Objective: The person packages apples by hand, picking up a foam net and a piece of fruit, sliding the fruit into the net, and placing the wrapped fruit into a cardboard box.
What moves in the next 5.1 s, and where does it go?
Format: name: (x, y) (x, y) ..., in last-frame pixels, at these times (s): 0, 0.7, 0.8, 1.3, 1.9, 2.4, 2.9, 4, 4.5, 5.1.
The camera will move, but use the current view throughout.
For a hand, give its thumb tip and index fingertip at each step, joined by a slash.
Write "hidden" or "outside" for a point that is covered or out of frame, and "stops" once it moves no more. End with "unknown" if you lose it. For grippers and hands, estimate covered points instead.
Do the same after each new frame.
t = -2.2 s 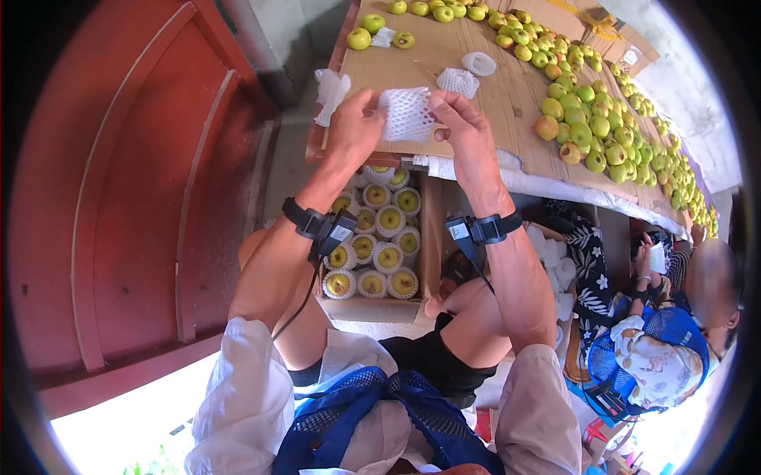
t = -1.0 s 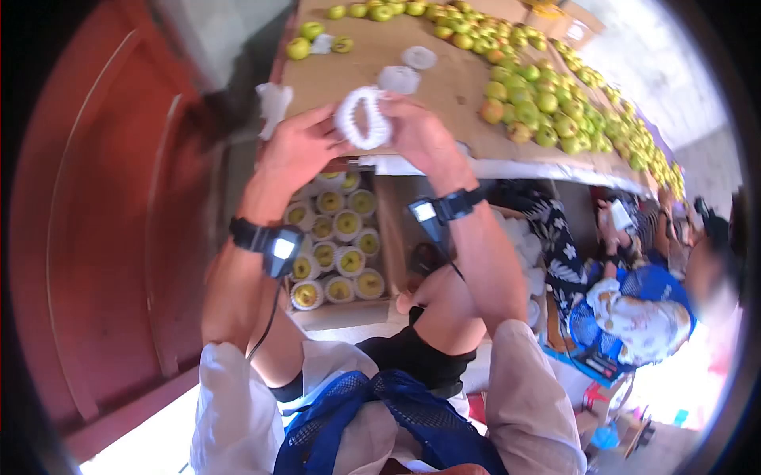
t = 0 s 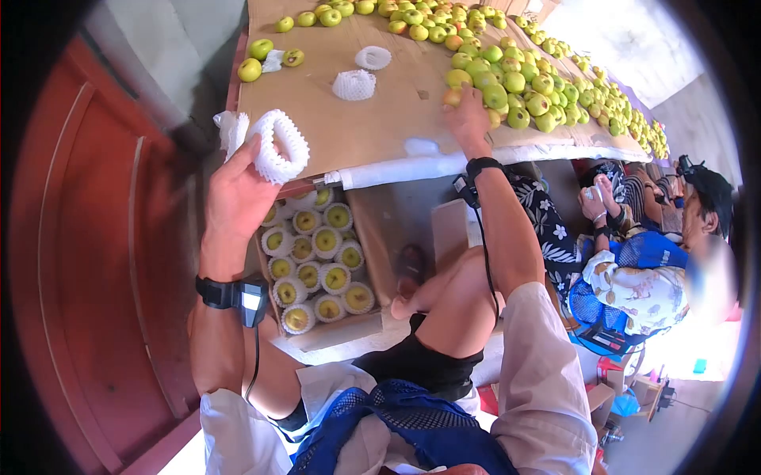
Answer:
white foam net sleeve: (278, 146) (256, 130) (255, 128) (262, 125) (280, 127) (314, 143) (329, 137) (343, 133) stops
red-yellow apple: (453, 99) (374, 112) (352, 123) (337, 141) (334, 142) (334, 142) (334, 142) (343, 135) (346, 134) (340, 132)
left hand: (251, 139)/(271, 119) (228, 124)/(247, 102) (227, 123)/(246, 100) (236, 119)/(251, 96) (254, 125)/(270, 106) (294, 138)/(312, 124) (303, 130)/(318, 112) (321, 118)/(313, 122) (323, 118)/(316, 120) (311, 118)/(310, 124)
right hand: (447, 107)/(465, 86) (373, 125)/(382, 100) (353, 134)/(363, 109) (340, 160)/(348, 124) (353, 116)/(363, 104) (338, 115)/(324, 125) (346, 109)/(334, 117) (353, 114)/(353, 120) stops

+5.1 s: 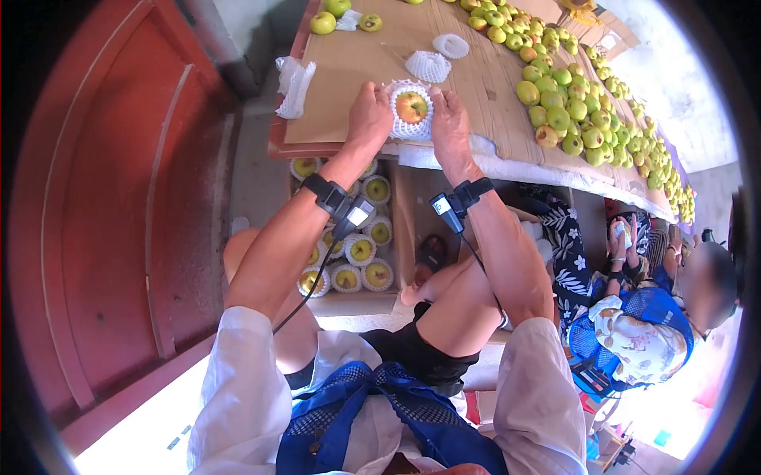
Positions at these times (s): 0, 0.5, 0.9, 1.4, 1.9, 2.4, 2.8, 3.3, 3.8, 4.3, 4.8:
white foam net sleeve: (411, 110) (395, 103) (386, 97) (396, 98) (391, 97) (354, 151) (327, 174) (346, 208) (333, 186) (324, 182) (319, 188)
red-yellow apple: (411, 108) (392, 101) (382, 95) (394, 96) (392, 93) (357, 145) (335, 173) (344, 200) (332, 184) (322, 183) (318, 189)
left hand: (387, 86)/(381, 92) (361, 80)/(359, 88) (348, 76)/(350, 81) (373, 81)/(387, 87) (369, 91)/(379, 92) (341, 131)/(353, 142) (320, 162)/(325, 155) (265, 141)/(254, 135) (259, 138)/(252, 131) (250, 139)/(247, 130) (222, 121)/(224, 110)
right hand: (432, 91)/(427, 102) (417, 76)/(414, 89) (412, 68)/(402, 75) (423, 66)/(414, 67) (408, 84)/(416, 69) (342, 167)/(364, 111) (320, 196)/(326, 148) (337, 217)/(347, 187) (323, 199)/(326, 173) (315, 197)/(321, 175) (320, 216)/(321, 190)

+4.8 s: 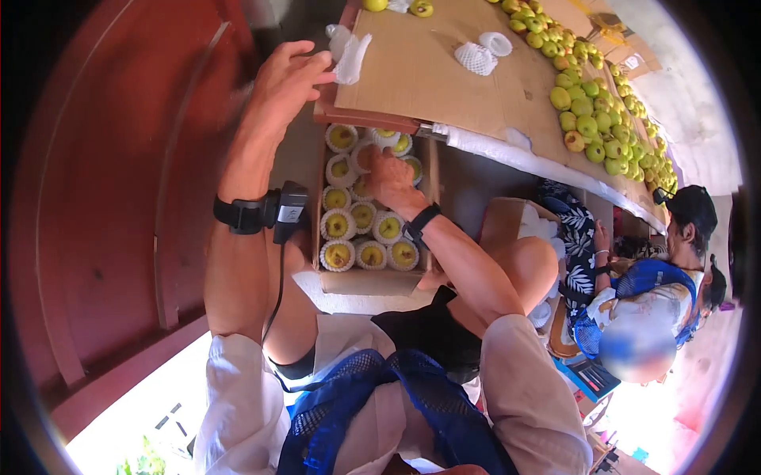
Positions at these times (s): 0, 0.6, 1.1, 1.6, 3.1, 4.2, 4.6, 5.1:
white foam net sleeve: (351, 57) (350, 57) (420, 74) (433, 83) (446, 105) (456, 113) (448, 105) (445, 108)
left hand: (326, 52)/(313, 48) (351, 65)/(331, 60) (414, 88)/(402, 81) (452, 82)/(445, 79) (466, 63)/(466, 82) (480, 95)/(484, 86) (463, 93)/(465, 79) (449, 89)/(447, 76)
right hand: (371, 182)/(373, 156) (452, 120)/(446, 122) (453, 85)/(445, 87) (471, 90)/(463, 86) (493, 102)/(483, 99) (504, 100)/(488, 87) (493, 97)/(484, 84) (479, 98)/(468, 95)

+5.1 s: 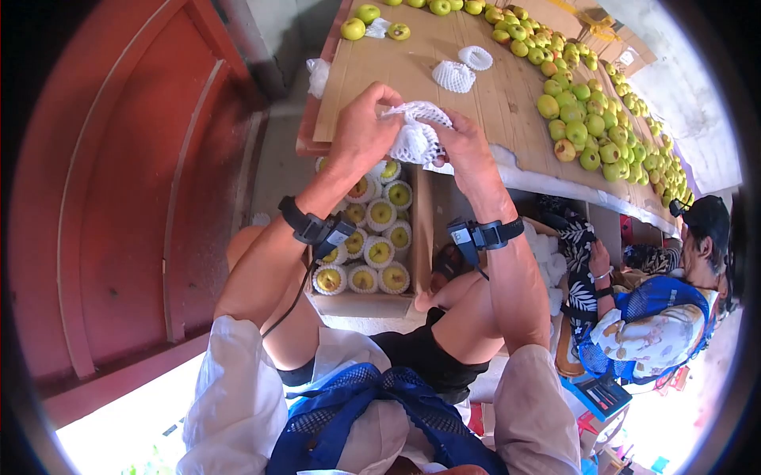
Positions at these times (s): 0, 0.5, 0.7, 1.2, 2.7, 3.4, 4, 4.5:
white foam net sleeve: (416, 132) (422, 129) (422, 130) (429, 119) (433, 113) (435, 117) (409, 104) (407, 106)
left hand: (398, 117)/(395, 104) (409, 131)/(404, 113) (401, 130)/(397, 109) (408, 117)/(404, 107) (407, 98)/(425, 95) (400, 93)/(420, 89) (386, 83)/(403, 76) (383, 83)/(403, 73)
right hand: (426, 122)/(419, 120) (441, 119)/(436, 114) (439, 121)/(433, 115) (443, 111)/(445, 104) (460, 110)/(445, 108) (461, 108)/(449, 108) (490, 115)/(477, 111) (579, 111)/(589, 109)

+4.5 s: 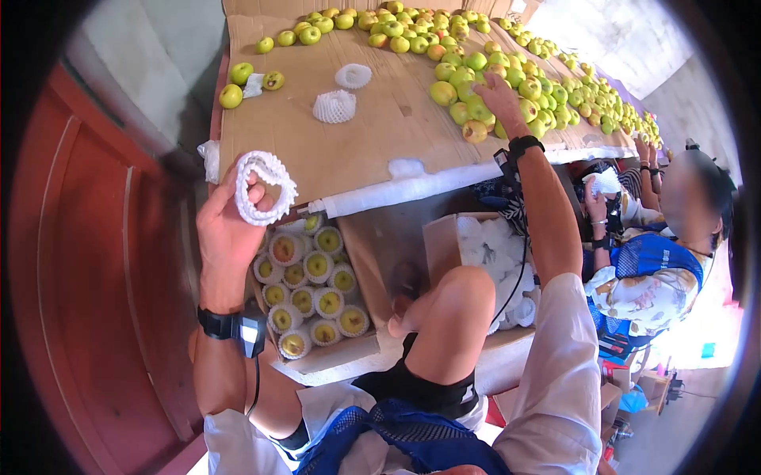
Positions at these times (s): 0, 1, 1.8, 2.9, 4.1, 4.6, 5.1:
white foam net sleeve: (264, 188) (254, 197) (255, 195) (229, 181) (251, 197) (221, 183) (231, 165)
large yellow-green apple: (442, 93) (383, 104) (377, 105) (356, 131) stops
green apple: hidden hidden (395, 143) (397, 162) stops
yellow-green apple: hidden (366, 68) (393, 53) (393, 53) (393, 53) (393, 53) (384, 50)
left hand: (230, 179)/(249, 153) (218, 185)/(237, 161) (220, 183)/(239, 162) (197, 174)/(210, 162) (218, 185)/(232, 163) (193, 172)/(207, 151) (207, 151)/(217, 143)
right hand: (475, 84)/(487, 76) (397, 116)/(405, 100) (371, 119)/(384, 92) (361, 125)/(364, 106) (398, 96)/(394, 104) (391, 66)/(418, 63) (387, 61)/(395, 51)

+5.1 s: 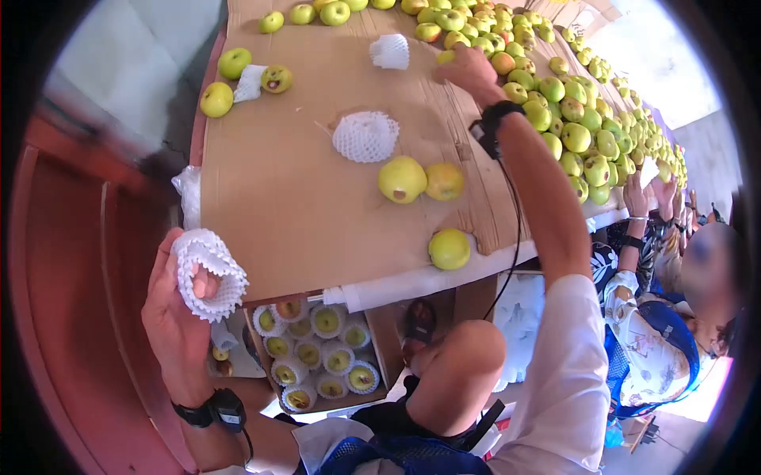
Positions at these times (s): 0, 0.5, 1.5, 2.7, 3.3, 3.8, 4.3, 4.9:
white foam net sleeve: (208, 274) (220, 286) (233, 280) (186, 373) (163, 366) (149, 379) (201, 399) (257, 354)
yellow-green apple: (448, 59) (472, 187) (458, 202) (458, 202) (458, 202) (458, 202) (458, 202) hidden
green apple: hidden hidden hidden (304, 182) (302, 263) (310, 264) stops
left hand: (167, 262)/(181, 231) (185, 270)/(196, 244) (203, 262)/(211, 241) (147, 363)/(152, 331) (129, 365)/(129, 336) (118, 380)/(120, 353) (199, 418)/(158, 368) (165, 389)/(144, 334)
right hand: (442, 68)/(454, 53) (469, 200)/(461, 163) (353, 22)/(358, 0) (300, 205)/(301, 155) (297, 292)/(285, 229) (323, 294)/(299, 228) (226, 402)/(229, 383) (320, 366)/(298, 345)

